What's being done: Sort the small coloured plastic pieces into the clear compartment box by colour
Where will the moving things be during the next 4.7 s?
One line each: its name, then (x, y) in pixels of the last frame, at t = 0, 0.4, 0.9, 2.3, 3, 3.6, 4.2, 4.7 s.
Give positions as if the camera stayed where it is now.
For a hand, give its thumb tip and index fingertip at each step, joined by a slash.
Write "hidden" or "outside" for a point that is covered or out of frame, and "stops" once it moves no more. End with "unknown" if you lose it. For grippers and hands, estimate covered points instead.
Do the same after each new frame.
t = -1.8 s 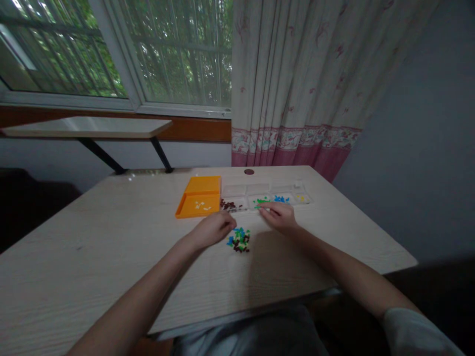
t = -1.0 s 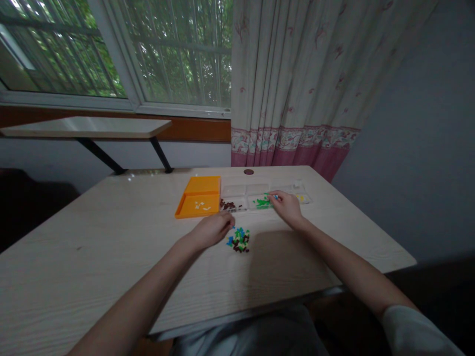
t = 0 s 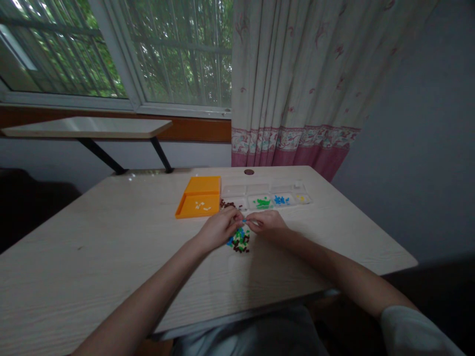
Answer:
small blue plastic piece: (244, 221) (254, 208) (265, 202) hidden hidden hidden hidden hidden
small blue plastic piece: hidden hidden hidden (236, 226) (248, 219) (256, 210) (269, 201) hidden
left hand: (242, 222)/(240, 222) (238, 227)/(237, 226) (232, 226)/(235, 228) (230, 226)/(234, 227) (239, 226)/(242, 228) (234, 229)/(236, 231) (231, 229)/(232, 232) (228, 229)/(230, 230)
right hand: (249, 222)/(246, 221) (258, 210)/(256, 208) (265, 205)/(261, 203) (262, 215)/(257, 212) (252, 222)/(249, 221) (259, 213)/(256, 211) (270, 204)/(266, 201) (288, 194)/(286, 194)

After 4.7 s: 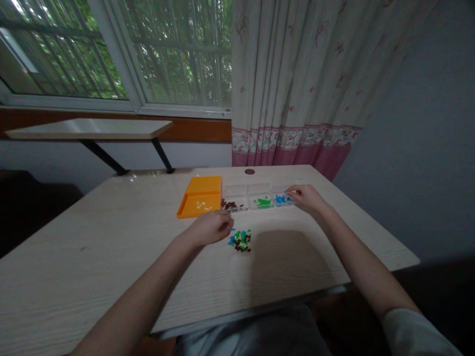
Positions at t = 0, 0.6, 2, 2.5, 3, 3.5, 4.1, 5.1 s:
small blue plastic piece: (233, 229) (241, 224) (266, 201) (282, 196) hidden hidden hidden hidden
small green plastic piece: hidden hidden hidden hidden hidden (237, 223) (247, 216) (260, 205)
left hand: (229, 228)/(231, 230) (235, 225)/(238, 226) (240, 228)/(236, 230) (240, 227)/(235, 231) (231, 223)/(237, 223) (236, 223)/(237, 225) (248, 219)/(243, 218) (244, 229)/(242, 227)
right hand: (289, 193)/(287, 193) (259, 216)/(255, 214) (266, 204)/(262, 202) (284, 195)/(281, 195) (283, 196)/(279, 195) (262, 216)/(256, 215) (250, 219)/(248, 217) (261, 207)/(259, 204)

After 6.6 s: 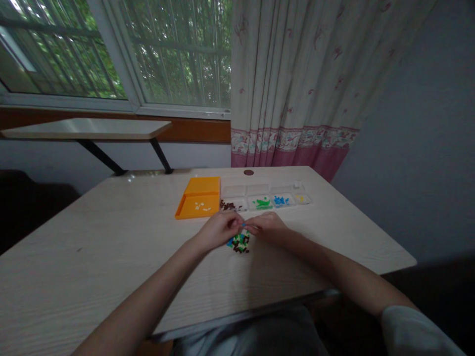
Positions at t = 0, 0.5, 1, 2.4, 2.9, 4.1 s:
small blue plastic piece: (244, 223) (252, 213) (266, 203) hidden hidden hidden
small blue plastic piece: hidden hidden hidden (236, 228) (245, 223) (276, 200)
left hand: (239, 227)/(242, 227) (238, 226)/(245, 226) (235, 226)/(242, 227) (236, 225)/(235, 227) (242, 224)/(244, 223) (220, 235)/(223, 239)
right hand: (247, 228)/(245, 226) (256, 217)/(253, 215) (266, 206)/(262, 204) (257, 219)/(253, 218) (248, 227)/(245, 222) (270, 200)/(267, 196)

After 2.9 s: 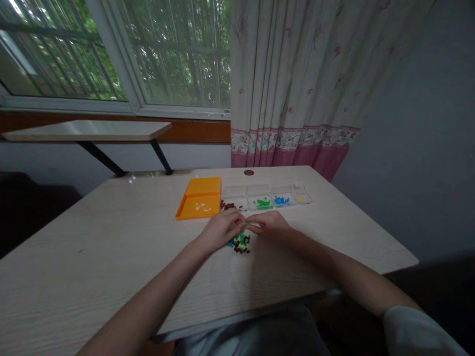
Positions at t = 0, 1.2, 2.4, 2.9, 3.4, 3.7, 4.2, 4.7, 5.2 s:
small blue plastic piece: (246, 223) (276, 200) hidden hidden hidden hidden hidden hidden hidden
small yellow plastic piece: hidden hidden (240, 224) (245, 223) (244, 223) (249, 218) (264, 205) (264, 206) (283, 189)
left hand: (243, 224)/(245, 224) (221, 235)/(223, 239) (234, 224)/(238, 225) (243, 224)/(244, 224) (241, 227)/(243, 227) (236, 224)/(239, 225) (229, 235)/(224, 238) stops
right hand: (248, 227)/(245, 222) (271, 200)/(268, 196) (250, 225)/(247, 223) (248, 225)/(246, 223) (248, 226)/(246, 223) (251, 222)/(248, 219) (266, 207)/(264, 204) (266, 208)/(263, 206) (286, 192)/(283, 190)

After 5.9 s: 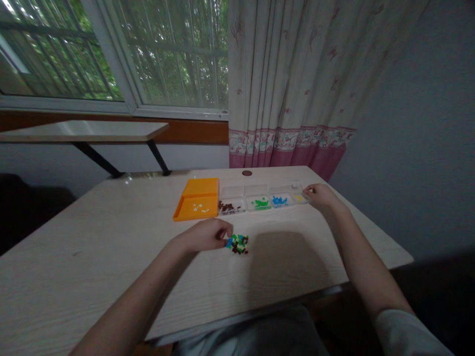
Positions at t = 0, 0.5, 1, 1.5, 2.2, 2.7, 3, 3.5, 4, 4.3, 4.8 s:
small blue plastic piece: hidden hidden (242, 222) (246, 219) (261, 207) (274, 197) hidden hidden hidden hidden hidden
small blue plastic piece: hidden hidden hidden hidden hidden hidden hidden (238, 223) (243, 227) (247, 224) (275, 204)
left hand: (224, 243)/(227, 241) (227, 239)/(228, 240) (242, 220)/(240, 226) (240, 224)/(238, 230) (225, 250)/(226, 249) (221, 247)/(222, 247) (223, 239)/(223, 240) (234, 224)/(237, 225) (242, 229)/(241, 230) (237, 230)/(238, 231) (227, 248)/(230, 251)
right hand: (305, 192)/(305, 193) (285, 197)/(283, 198) (246, 227)/(244, 222) (250, 221)/(248, 219) (263, 208)/(261, 206) (274, 197)/(272, 195) (282, 192)/(280, 191) (255, 219)/(252, 217) (248, 230)/(246, 228) (251, 227)/(249, 227) (269, 204)/(266, 202)

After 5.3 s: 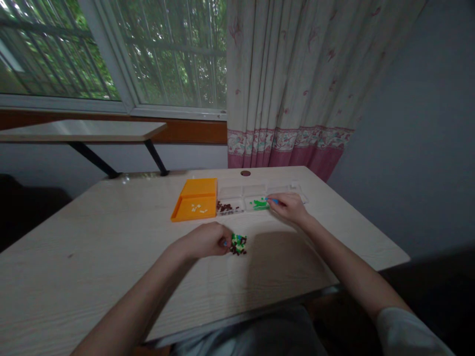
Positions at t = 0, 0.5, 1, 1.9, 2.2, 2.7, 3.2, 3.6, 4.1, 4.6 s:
small green plastic piece: hidden hidden (242, 223) (261, 204) (263, 203) hidden hidden hidden hidden hidden
small green plastic piece: hidden hidden hidden hidden hidden (231, 228) (241, 218) (243, 220) (249, 213) (255, 207)
left hand: (223, 250)/(226, 252) (220, 249)/(225, 251) (238, 226)/(239, 227) (230, 233)/(231, 239) (229, 233)/(230, 238) (228, 230)/(226, 236) (243, 218)/(241, 224) (241, 221)/(240, 224) (231, 235)/(233, 236) (225, 241)/(232, 240)
right hand: (269, 202)/(266, 200) (282, 195)/(279, 194) (247, 226)/(244, 223) (263, 206)/(260, 204) (264, 204)/(262, 203) (266, 198)/(264, 197) (244, 222)/(245, 216) (245, 223)/(243, 219) (251, 217)/(249, 213) (256, 212)/(254, 209)

